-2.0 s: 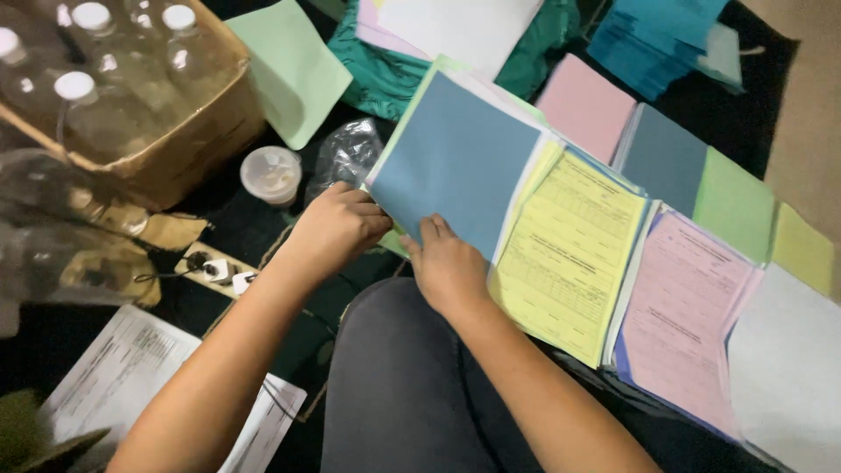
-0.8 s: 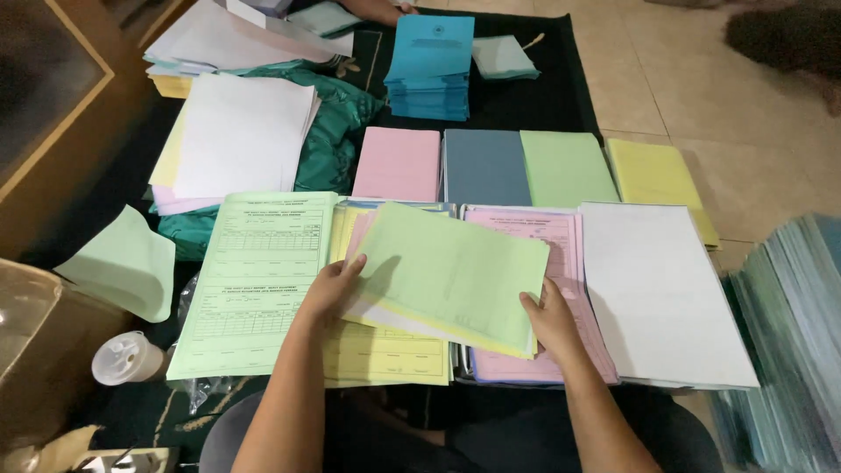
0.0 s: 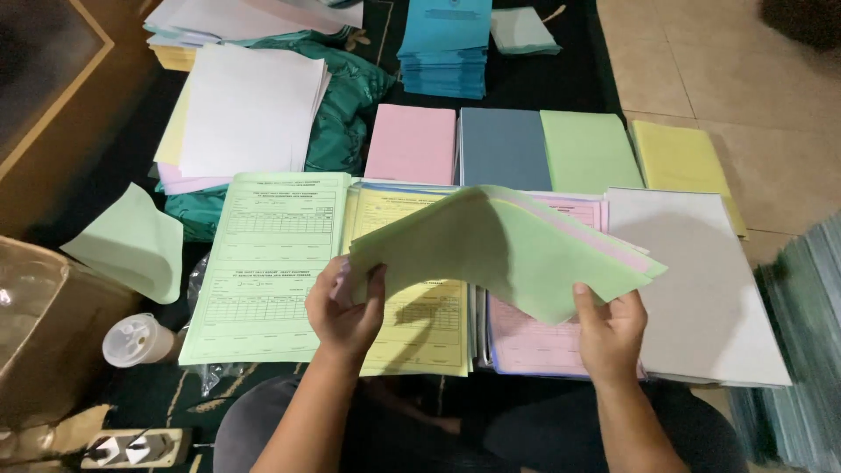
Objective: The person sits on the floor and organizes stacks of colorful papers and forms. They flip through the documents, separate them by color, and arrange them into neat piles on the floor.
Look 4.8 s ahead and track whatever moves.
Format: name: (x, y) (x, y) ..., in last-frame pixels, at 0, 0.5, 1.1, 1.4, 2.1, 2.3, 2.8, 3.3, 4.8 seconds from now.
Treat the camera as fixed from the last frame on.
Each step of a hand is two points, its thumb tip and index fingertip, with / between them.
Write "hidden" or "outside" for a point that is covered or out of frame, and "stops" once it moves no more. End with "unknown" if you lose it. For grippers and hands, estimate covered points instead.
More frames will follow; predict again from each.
bundle of multicolored forms: (493, 247) (471, 284) (477, 259) (465, 257) (460, 249) (462, 261) (466, 263) (464, 257) (478, 241)
left hand: (386, 269)/(353, 263) (370, 257)/(331, 231) (347, 263)/(350, 246) (366, 260)/(362, 248) (351, 253)/(354, 232) (363, 264)/(332, 229) (353, 247)/(305, 219) (370, 257)/(350, 228) (370, 256)/(371, 239)
right hand: (577, 290)/(593, 264) (575, 289)/(629, 255) (583, 291)/(592, 282) (541, 297)/(559, 271) (543, 290)/(548, 270) (551, 298)/(601, 249) (552, 280)/(582, 246) (564, 277)/(630, 239) (561, 275)/(561, 267)

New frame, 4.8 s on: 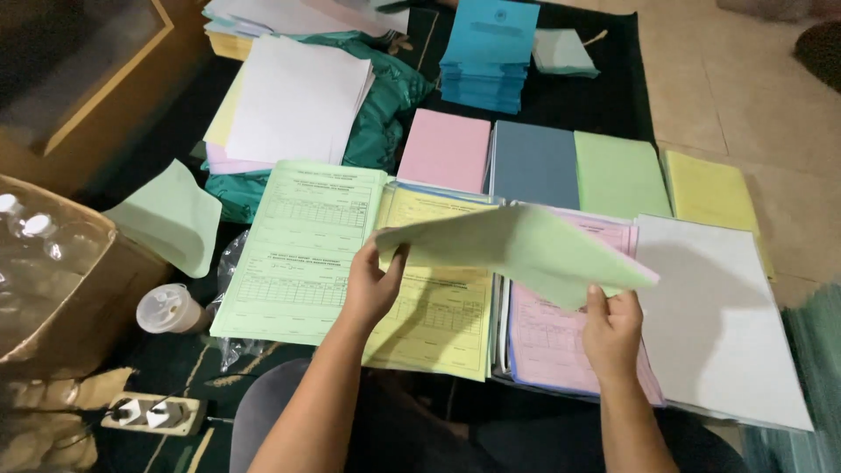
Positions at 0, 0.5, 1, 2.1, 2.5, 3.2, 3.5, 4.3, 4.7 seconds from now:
bundle of multicolored forms: (513, 247) (487, 275) (472, 272) (676, 434) outside outside outside outside outside
blue-gray paper sheet: hidden (487, 275) (446, 268) (676, 434) outside outside outside outside outside
left hand: (406, 248)/(409, 232) (380, 268)/(417, 237) (405, 250)/(391, 215) (548, 305)/(560, 329) outside outside outside outside outside
right hand: (590, 290)/(591, 283) (611, 293)/(580, 276) (563, 308)/(573, 269) outside outside outside outside outside outside

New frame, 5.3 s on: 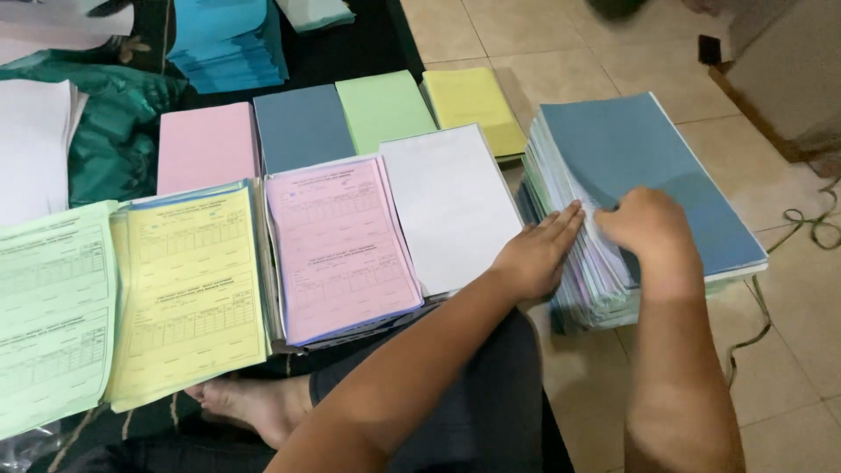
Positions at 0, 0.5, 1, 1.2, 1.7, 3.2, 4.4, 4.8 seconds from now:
blank white paper sheet: (452, 208) (452, 208) (452, 208) (452, 208) (467, 213) (432, 252) (118, 264) outside
left hand: (556, 257)/(578, 211) (553, 278)/(587, 230) (496, 251)/(508, 213) (357, 274)/(357, 267) (470, 310)/(452, 296) (397, 318)/(362, 292) (53, 344)/(72, 334) outside/(10, 335)
right hand: (604, 217)/(631, 224) (608, 238)/(615, 239) (590, 243)/(598, 253) (598, 228)/(605, 248) (483, 280)/(484, 271) (419, 336)/(413, 320) (171, 274)/(168, 256) (81, 264)/(68, 252)

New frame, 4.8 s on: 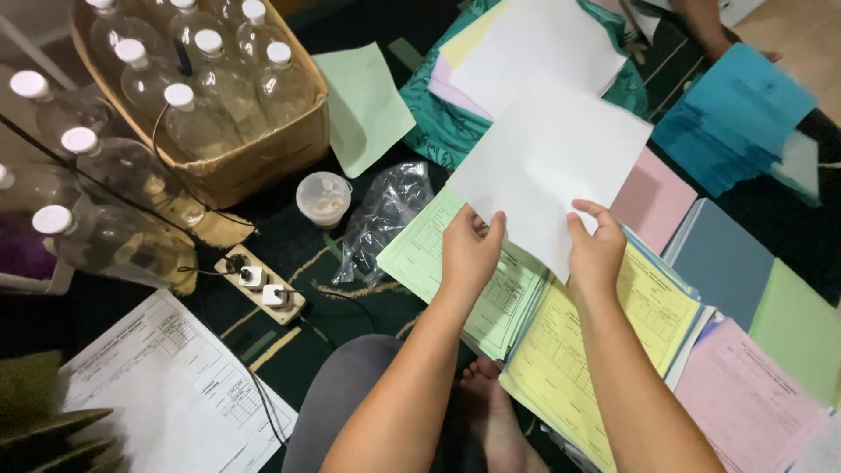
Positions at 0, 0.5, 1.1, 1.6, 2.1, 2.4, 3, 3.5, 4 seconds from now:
blank white paper sheet: (552, 171) (505, 146) (550, 81) (540, 82) (562, 80) (543, 84) (532, 87) stops
left hand: (495, 218)/(484, 210) (477, 207)/(455, 185) (496, 233)/(485, 209) (486, 233)/(482, 213) (485, 225)/(481, 211) (488, 225)/(483, 211) (493, 229)/(483, 213) (496, 241)/(485, 225) (517, 226)/(513, 220)
right hand: (567, 223)/(572, 208) (545, 181)/(549, 170) (596, 73)/(601, 54) (583, 110)/(585, 100) (616, 104)/(609, 96) (586, 116)/(582, 102) (559, 141)/(556, 130) (615, 204)/(608, 198) (587, 194)/(580, 191)

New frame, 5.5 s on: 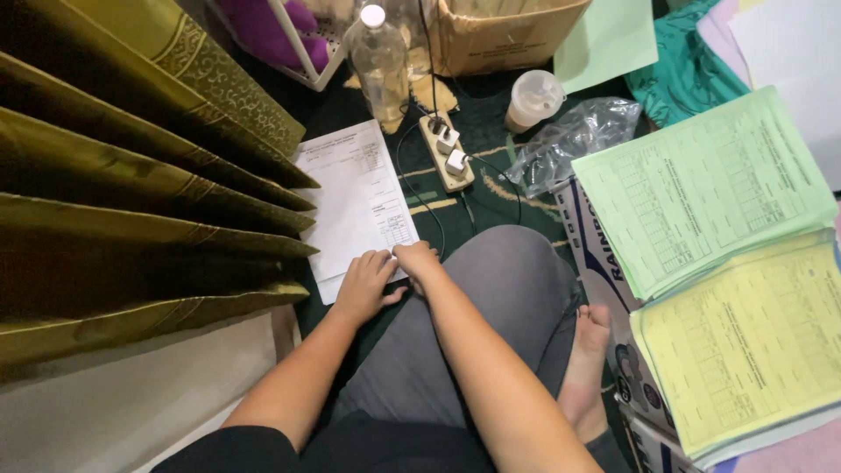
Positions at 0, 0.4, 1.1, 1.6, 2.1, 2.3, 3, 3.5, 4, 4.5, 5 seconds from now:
white printed form: (355, 200) (355, 200) (355, 200) (359, 196) (358, 200) (360, 198) (361, 200) (360, 206) (615, 263) outside outside
left hand: (402, 291)/(396, 262) (404, 286)/(395, 257) (403, 275)/(403, 258) (402, 261)/(404, 247) (406, 263)/(404, 251) (407, 262)/(403, 255) (391, 246)/(393, 246) (429, 241)/(435, 228) (550, 362)/(574, 321) outside outside
right hand: (391, 254)/(418, 253) (390, 251)/(413, 251) (398, 234)/(415, 240) (412, 220)/(429, 231) (410, 224)/(429, 233) (410, 220)/(430, 232) (416, 212)/(424, 228) (436, 229)/(421, 232) (630, 369)/(610, 369) outside outside

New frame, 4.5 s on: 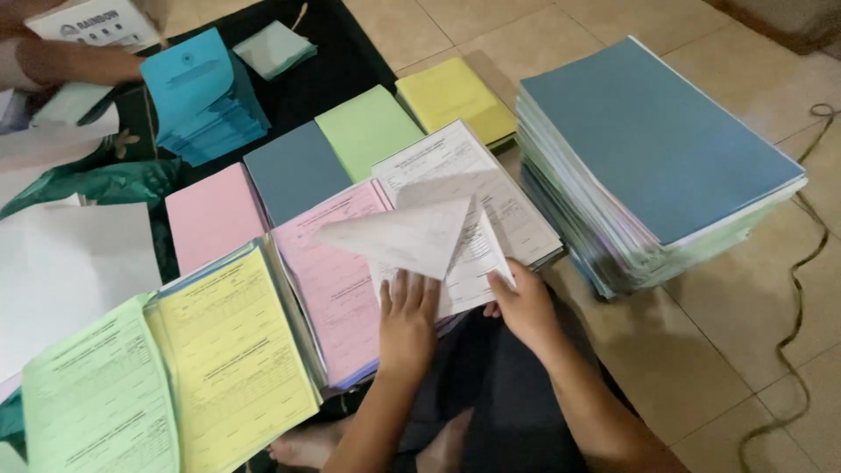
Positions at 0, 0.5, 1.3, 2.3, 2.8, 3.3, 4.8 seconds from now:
blue-gray paper sheet: (657, 138) (657, 138) (657, 138) (644, 125) (645, 122) (642, 129) (452, 269)
white printed form: (427, 250) (483, 187) (470, 187) stops
left hand: (431, 317)/(432, 275) (487, 285)/(472, 248) (502, 287)/(472, 255) (504, 279)/(475, 249) (503, 278)/(476, 248) (506, 280)/(477, 249) (423, 296)/(422, 278)
right hand: (488, 278)/(486, 271) (537, 234)/(543, 225) (629, 214)/(641, 197) (649, 201)/(651, 212) (654, 212)/(653, 214) (661, 234)/(666, 215) (490, 358)/(476, 303)

